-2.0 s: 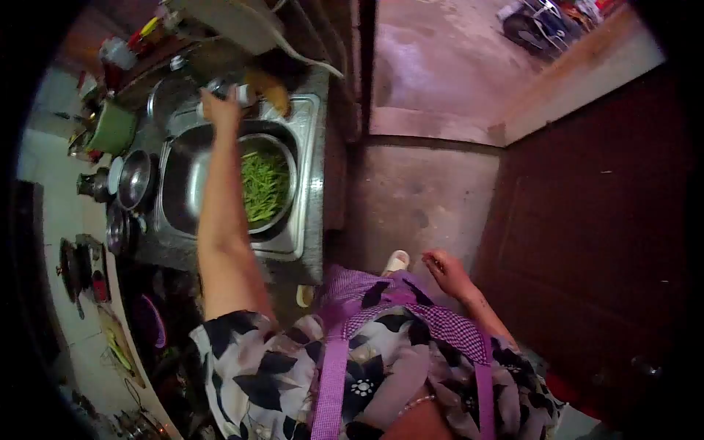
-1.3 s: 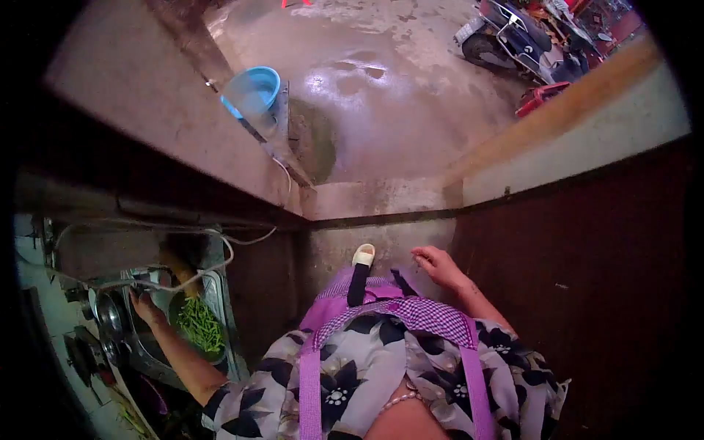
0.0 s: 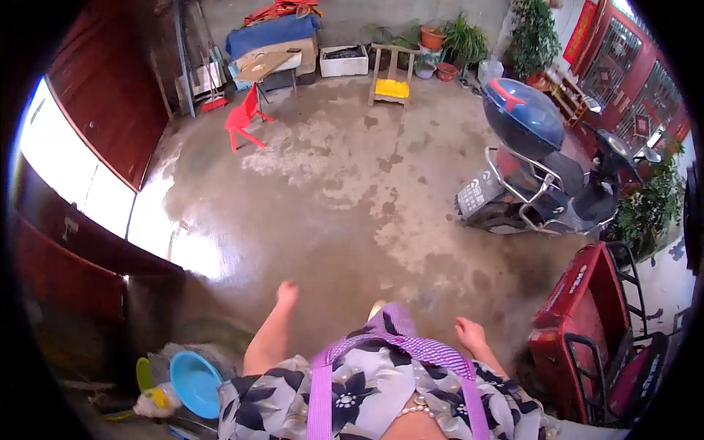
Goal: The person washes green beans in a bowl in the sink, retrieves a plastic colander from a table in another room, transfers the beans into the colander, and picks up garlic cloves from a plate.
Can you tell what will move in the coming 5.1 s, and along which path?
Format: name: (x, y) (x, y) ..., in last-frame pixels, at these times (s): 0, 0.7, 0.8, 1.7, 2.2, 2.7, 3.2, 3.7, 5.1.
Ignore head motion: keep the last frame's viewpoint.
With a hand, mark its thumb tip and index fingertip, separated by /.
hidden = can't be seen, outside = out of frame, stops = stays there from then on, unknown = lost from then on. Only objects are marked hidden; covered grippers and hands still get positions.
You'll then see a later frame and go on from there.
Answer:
red door with glass panel: (651, 108) (651, 108) (651, 108) (651, 108) (651, 108) (651, 108) (651, 108) (618, 86) (635, 130)
left hand: (295, 288)/(293, 283) (416, 54)/(421, 57) (418, 45)/(424, 48) (479, 18)/(480, 20) (519, 30)/(521, 32) (552, 53)/(553, 55) (573, 67)/(573, 69) (587, 75)/(587, 77) (619, 118)/(618, 118)
right hand: (456, 327)/(456, 324) (436, 56)/(430, 56) (432, 43)/(427, 45) (486, 22)/(483, 22) (525, 36)/(524, 36) (558, 54)/(556, 55) (585, 67)/(584, 67) (614, 85)/(616, 85) (622, 128)/(621, 129)

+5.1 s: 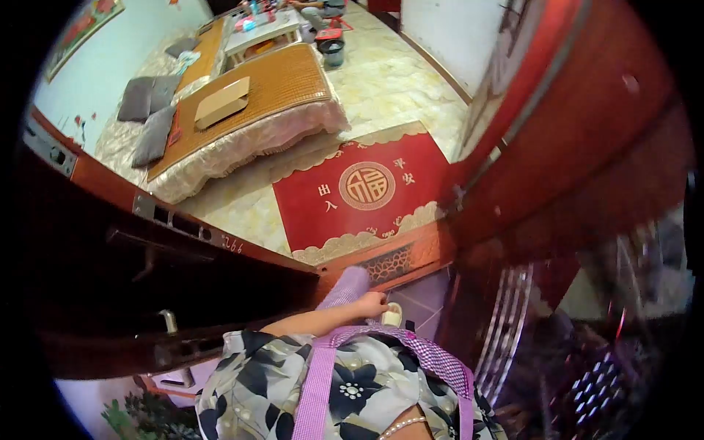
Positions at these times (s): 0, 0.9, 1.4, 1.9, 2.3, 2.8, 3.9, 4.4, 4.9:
pink plastic colander: hidden (249, 22) (249, 22) (249, 22) (249, 22) (249, 22) (253, 14) (307, 4) (329, 7)
red door with glass panel: (567, 341) hidden hidden hidden hidden hidden hidden outside outside
left hand: (391, 308)/(385, 305) (348, 82)/(347, 84) (338, 45)/(339, 47) (322, 29)/(324, 30) (304, 16)/(305, 17) (262, 5)/(262, 5) (255, 7)/(254, 7) outside outside
right hand: (459, 311)/(456, 308) (422, 83)/(422, 88) (389, 24)/(389, 26) (368, 10)/(370, 13) (348, 2)/(350, 4) (321, 1)/(322, 2) (303, 1)/(305, 3) outside outside

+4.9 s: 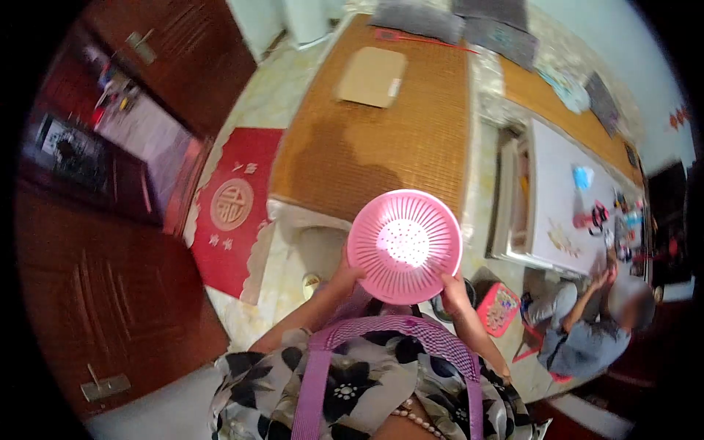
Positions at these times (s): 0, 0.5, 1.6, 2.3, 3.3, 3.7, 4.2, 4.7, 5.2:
pink plastic colander: (404, 246) (204, 237) (114, 122) (130, 98) (116, 117) (118, 113) (117, 125) (116, 122) (112, 113)
red door with glass panel: (86, 165) (86, 165) (86, 165) (72, 133) (83, 95) (96, 92) (110, 98) (98, 113) (98, 113)
left hand: (364, 271)/(357, 239) (165, 259)/(175, 253) (92, 132)/(92, 133) (86, 109)/(83, 110) (93, 90)/(91, 91) (101, 89)/(99, 86) (115, 88)/(117, 86) (101, 99)/(100, 96) (100, 114)/(102, 118)
right hand: (437, 270)/(439, 256) (199, 230)/(199, 212) (114, 113)/(115, 113) (125, 95)/(126, 95) (115, 99)/(114, 103) (117, 98)/(117, 103) (117, 108)/(117, 114) (112, 107)/(112, 112) (110, 101)/(110, 102)

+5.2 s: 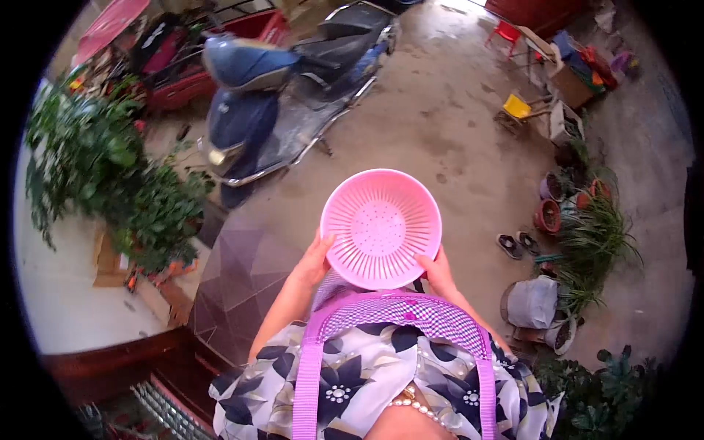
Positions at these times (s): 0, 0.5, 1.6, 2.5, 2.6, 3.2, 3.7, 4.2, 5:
pink plastic colander: (381, 229) (456, 90) outside outside outside outside outside outside outside
left hand: (317, 244)/(322, 230) (434, 82)/(429, 84) (424, 43)/(423, 48) outside outside outside outside outside outside
right hand: (409, 264)/(416, 247) (477, 117)/(477, 118) outside outside outside outside outside outside outside

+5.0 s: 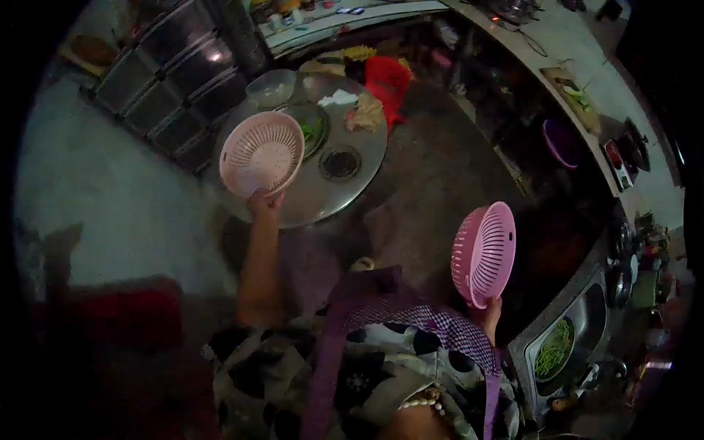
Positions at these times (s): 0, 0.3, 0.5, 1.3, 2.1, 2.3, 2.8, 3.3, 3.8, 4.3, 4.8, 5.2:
pink plastic colander: (484, 254) (502, 227) (519, 206) (552, 116) (565, 110) (585, 144) (623, 219) (637, 263) (632, 274) stops
pale peach plastic colander: (262, 155) (371, 23) (442, 22) outside outside hidden hidden hidden hidden hidden hidden hidden
steel washing bowl: (553, 350) (553, 350) (553, 350) (553, 350) (553, 350) (553, 350) (553, 350) (566, 319) (567, 316) (573, 317) stops
large bunch of green beans: (553, 350) (553, 350) (553, 350) (553, 350) (553, 350) (553, 350) (553, 350) (553, 350) (553, 350) (553, 350) (567, 316) (573, 320)
left hand: (265, 188)/(265, 182) (335, 98)/(337, 97) (400, 75)/(401, 75) outside (533, 56)/(532, 59) (581, 99)/(579, 107) (632, 191)/(629, 199) (641, 245)/(637, 240) (634, 262)/(630, 264) (619, 288)/(615, 289) (588, 318)/(583, 317) (594, 310)/(591, 313)
right hand: (492, 296)/(493, 286) (507, 249)/(510, 244) (523, 219)/(524, 219) (551, 100)/(550, 108) (568, 104)/(570, 111) (585, 140)/(588, 151) (622, 223)/(620, 232) (611, 297)/(606, 298) (601, 337)/(598, 338) (605, 335)/(598, 344) (585, 322)/(580, 327) (582, 305)/(588, 309)

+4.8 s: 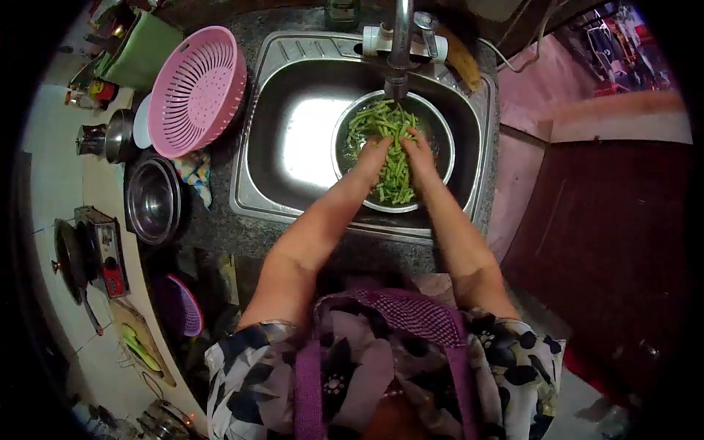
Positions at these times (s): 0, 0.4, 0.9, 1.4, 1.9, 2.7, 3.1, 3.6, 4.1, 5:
large bunch of green beans: (391, 148) (397, 144) (394, 149) (397, 146) (397, 147) (208, 99) (196, 97) stops
small bunch of green beans: hidden hidden hidden hidden hidden (392, 181) (392, 181) (392, 181) (392, 183) (302, 89)
left hand: (391, 138)/(386, 137) (380, 155)/(374, 136) (382, 125)/(367, 114) (384, 123)/(388, 123) (365, 147)/(367, 139) (146, 120)/(151, 105) (206, 124)/(209, 114) (389, 141)/(385, 134) (396, 156)/(394, 166) (256, 125)/(257, 102)
right hand: (402, 141)/(406, 130) (397, 198)/(384, 165) (417, 148)/(416, 121) (409, 137)/(417, 125) (391, 162)/(409, 142) (157, 74)/(165, 75) (363, 99)/(357, 101) (394, 135)/(396, 123) (406, 154)/(403, 153) (259, 123)/(269, 98)

